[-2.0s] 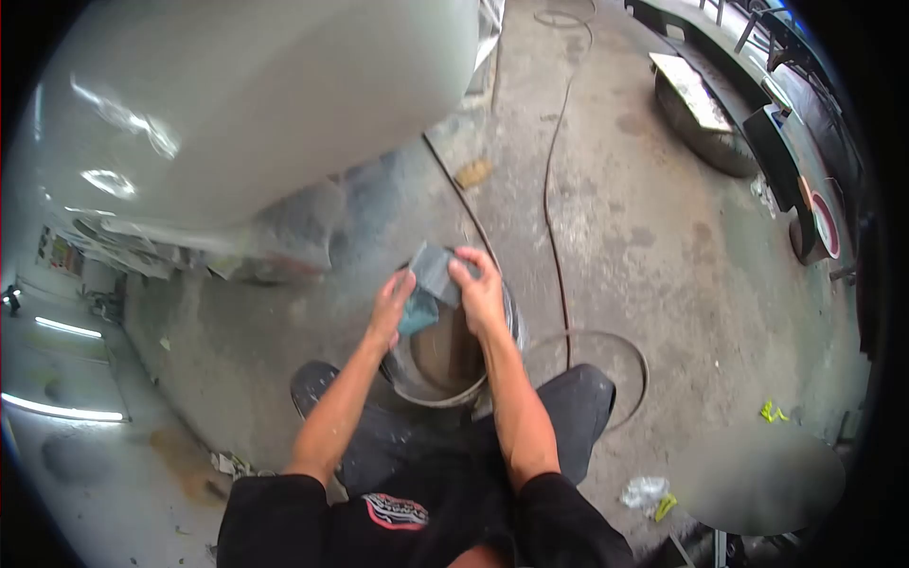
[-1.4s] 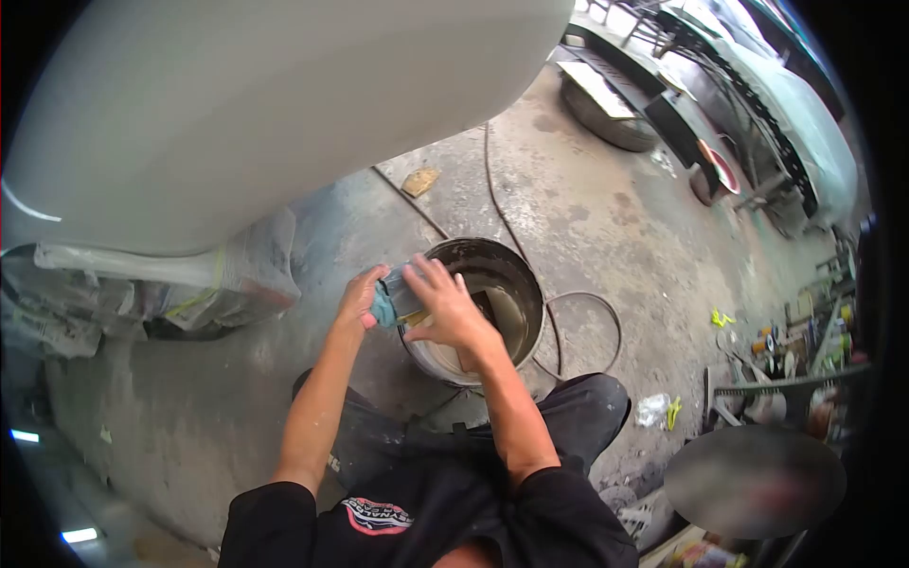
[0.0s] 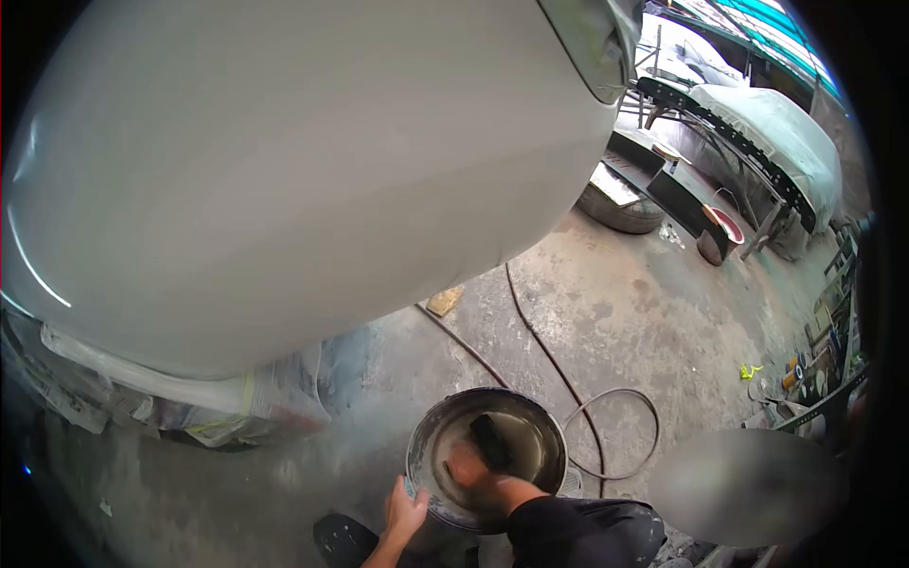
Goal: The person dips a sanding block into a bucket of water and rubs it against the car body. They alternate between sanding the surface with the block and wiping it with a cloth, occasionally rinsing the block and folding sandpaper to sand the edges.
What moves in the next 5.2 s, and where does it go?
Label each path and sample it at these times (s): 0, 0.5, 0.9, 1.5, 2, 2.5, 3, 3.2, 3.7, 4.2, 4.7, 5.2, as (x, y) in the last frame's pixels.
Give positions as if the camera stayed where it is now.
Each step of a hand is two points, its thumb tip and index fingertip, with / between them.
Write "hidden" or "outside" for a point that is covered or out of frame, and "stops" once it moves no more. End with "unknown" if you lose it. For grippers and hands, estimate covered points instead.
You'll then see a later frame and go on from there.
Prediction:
dark sandpaper-wrapped sanding block: hidden (461, 413) (611, 226) (518, 212) (404, 257) (416, 215) (597, 145) (415, 260) (427, 281) (522, 251) (540, 247) (482, 287)
left hand: (424, 488)/(410, 480) (416, 418)/(405, 408) (414, 427)/(403, 416) (411, 427)/(403, 416) (411, 428)/(398, 416) (414, 430)/(403, 418) (414, 424)/(401, 409) (415, 433)/(405, 417) (430, 432)/(416, 416) (417, 428)/(402, 418) (415, 425)/(406, 413) (407, 421)/(400, 410)
right hand: (454, 473)/(451, 465) (472, 399)/(463, 404) (597, 251)/(624, 223) (451, 230)/(523, 203) (355, 277)/(417, 236) (386, 240)/(436, 187) (569, 147)/(616, 134) (372, 276)/(439, 244) (389, 292)/(454, 268) (499, 248)/(536, 248) (518, 259)/(535, 253) (466, 290)/(507, 279)

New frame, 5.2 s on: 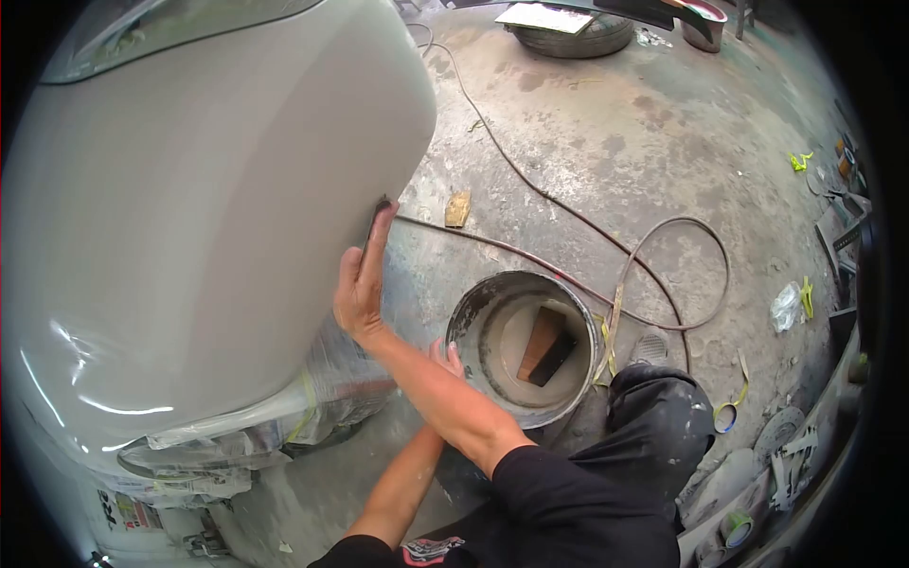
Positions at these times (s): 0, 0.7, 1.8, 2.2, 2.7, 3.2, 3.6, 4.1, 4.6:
dark sandpaper-wrapped sanding block: (379, 219) (409, 174) (354, 36) (290, 55) outside outside (260, 252) (276, 247) (278, 261)
left hand: (455, 345)/(445, 337) (461, 348)/(445, 340) (453, 345)/(440, 338) (454, 344)/(443, 338) (453, 343)/(442, 337) (455, 343)/(444, 337) (456, 343)/(445, 338) (451, 353)/(442, 349) (404, 384)/(402, 392)
right hand: (362, 232)/(404, 195) (381, 202)/(420, 165) (334, 75)/(366, 18) (265, 111)/(290, 39) (316, 31)/outside outside (294, 271)/(243, 263) (306, 259)/(260, 266) (311, 265)/(261, 288)

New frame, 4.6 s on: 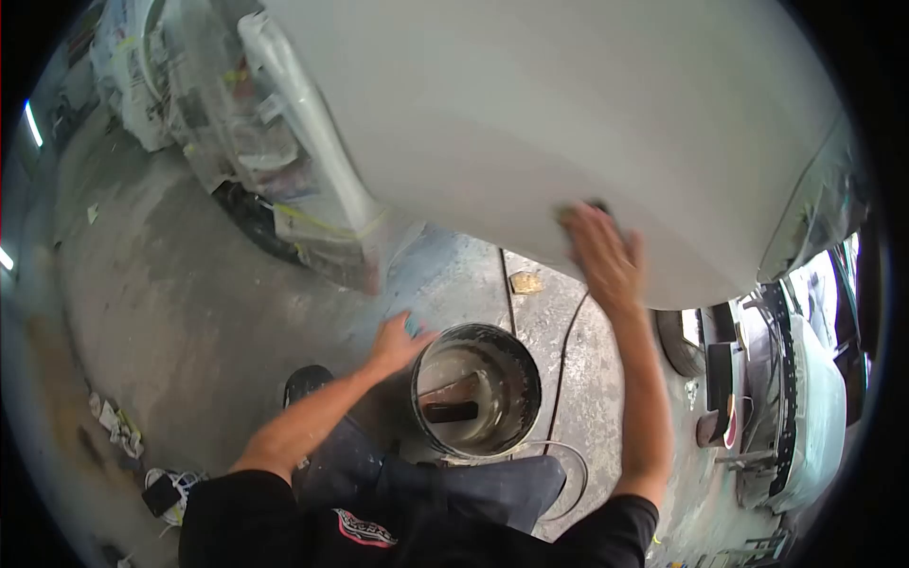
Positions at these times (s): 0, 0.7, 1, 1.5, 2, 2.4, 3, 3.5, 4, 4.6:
dark sandpaper-wrapped sanding block: (585, 223) (514, 167) (553, 169) (461, 152) (443, 192) (423, 201) (443, 187) (413, 150) (502, 162) (701, 272)
blue cloth: (415, 327) (409, 278) (424, 341) stops
left hand: (435, 332)/(415, 329) (429, 284)/(416, 268) (439, 352)/(425, 337) (440, 349)/(434, 336) stops
right hand: (571, 244)/(568, 213) (500, 214)/(492, 164) (540, 216)/(536, 169) (454, 194)/(435, 154) (453, 222)/(426, 195) (440, 232)/(418, 203) (450, 219)/(435, 185) (408, 188)/(391, 146) (484, 202)/(509, 153) (681, 257)/(723, 274)

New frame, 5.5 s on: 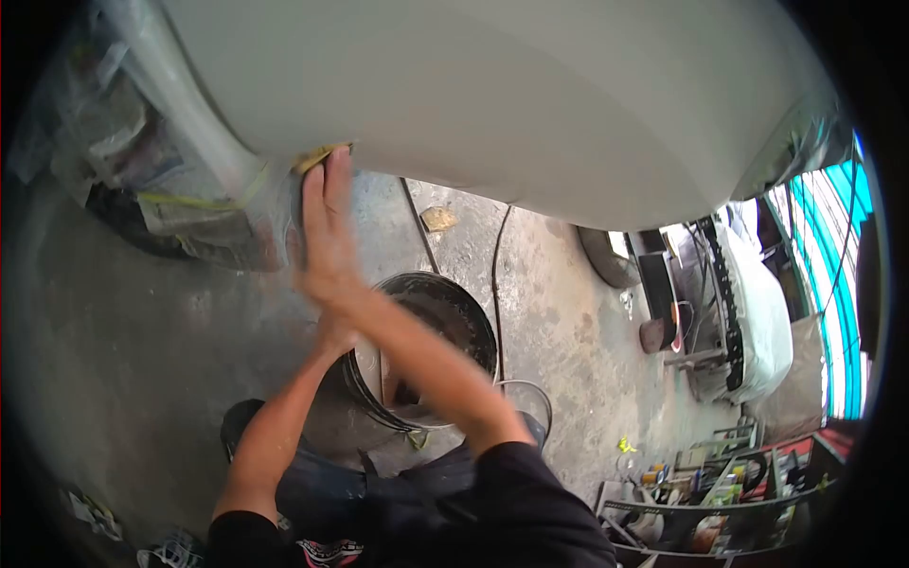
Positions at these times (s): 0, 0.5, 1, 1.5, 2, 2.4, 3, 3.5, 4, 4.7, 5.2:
dark sandpaper-wrapped sanding block: (321, 160) (384, 155) (298, 114) (256, 50) (279, 134) (310, 164) (320, 218) (419, 360) (412, 354) (379, 334) (384, 330)
right hand: (300, 217)/(322, 163) (412, 181)/(363, 162) (334, 148)/(294, 123) (268, 117)/(236, 74) (299, 143)/(251, 124) (331, 180)/(292, 163) (338, 247)/(317, 215) (418, 369)/(420, 352) (410, 374)/(405, 343) (368, 343)/(381, 323) (378, 336)/(379, 330)

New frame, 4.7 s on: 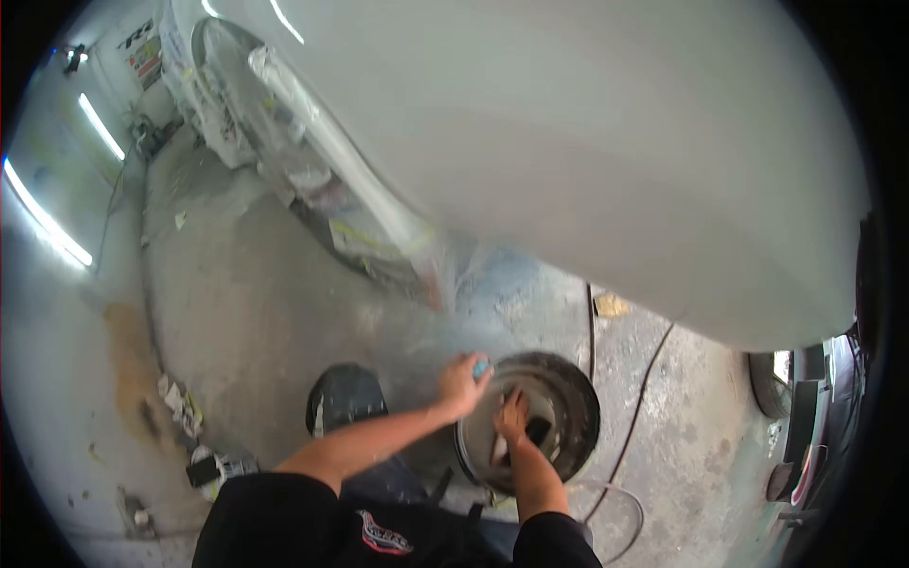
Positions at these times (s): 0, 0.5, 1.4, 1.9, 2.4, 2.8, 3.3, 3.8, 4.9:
dark sandpaper-wrapped sanding block: (511, 396) (513, 393) (518, 386) (528, 377) (503, 356) (441, 279) (454, 258) (467, 239) (450, 215)
blue cloth: (480, 369) (481, 366) (462, 341) (356, 29) (346, 31) hidden hidden hidden hidden
left hand: (490, 371)/(483, 360) (490, 371)/(489, 357) (476, 343)/(477, 341) (365, 53)/(375, 32) (337, 56)/(350, 50) outside outside outside outside
right hand: (498, 400)/(518, 387) (508, 397)/(512, 392) (518, 375)/(534, 379) (519, 375)/(537, 377) (504, 353)/(521, 359) (434, 272)/(456, 272) unknown

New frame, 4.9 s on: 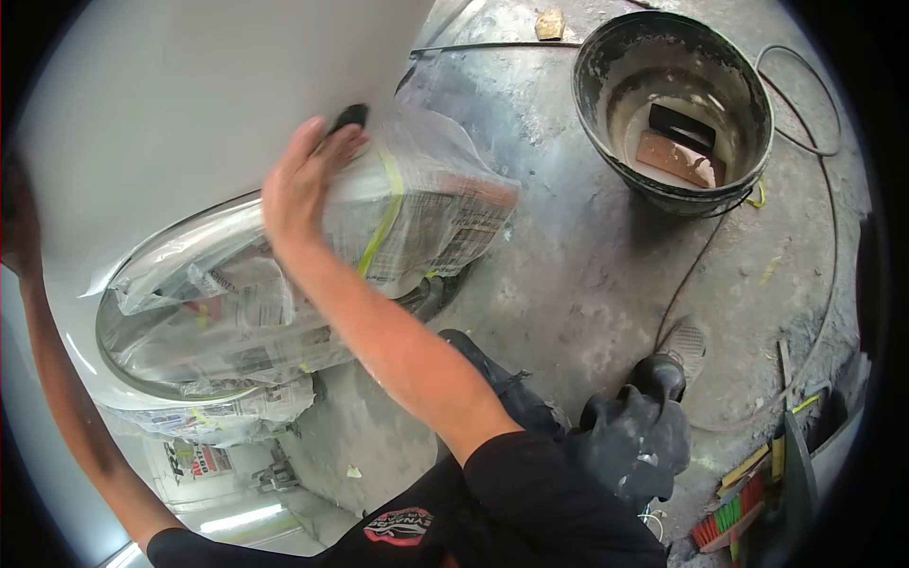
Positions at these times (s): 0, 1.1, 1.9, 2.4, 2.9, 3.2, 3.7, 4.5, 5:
dark sandpaper-wrapped sanding block: (349, 121) (356, 122) (398, 91) (373, 117) (353, 124) (376, 117) (390, 94) (396, 103) (465, 64)
right hand: (353, 106)/(374, 124) (325, 117)/(377, 119) (354, 97)/(383, 103) (347, 107)/(365, 132) (341, 114)/(359, 136) (360, 104)/(369, 125) (370, 96)/(372, 99) (365, 100)/(367, 114) (469, 47)/(470, 48)

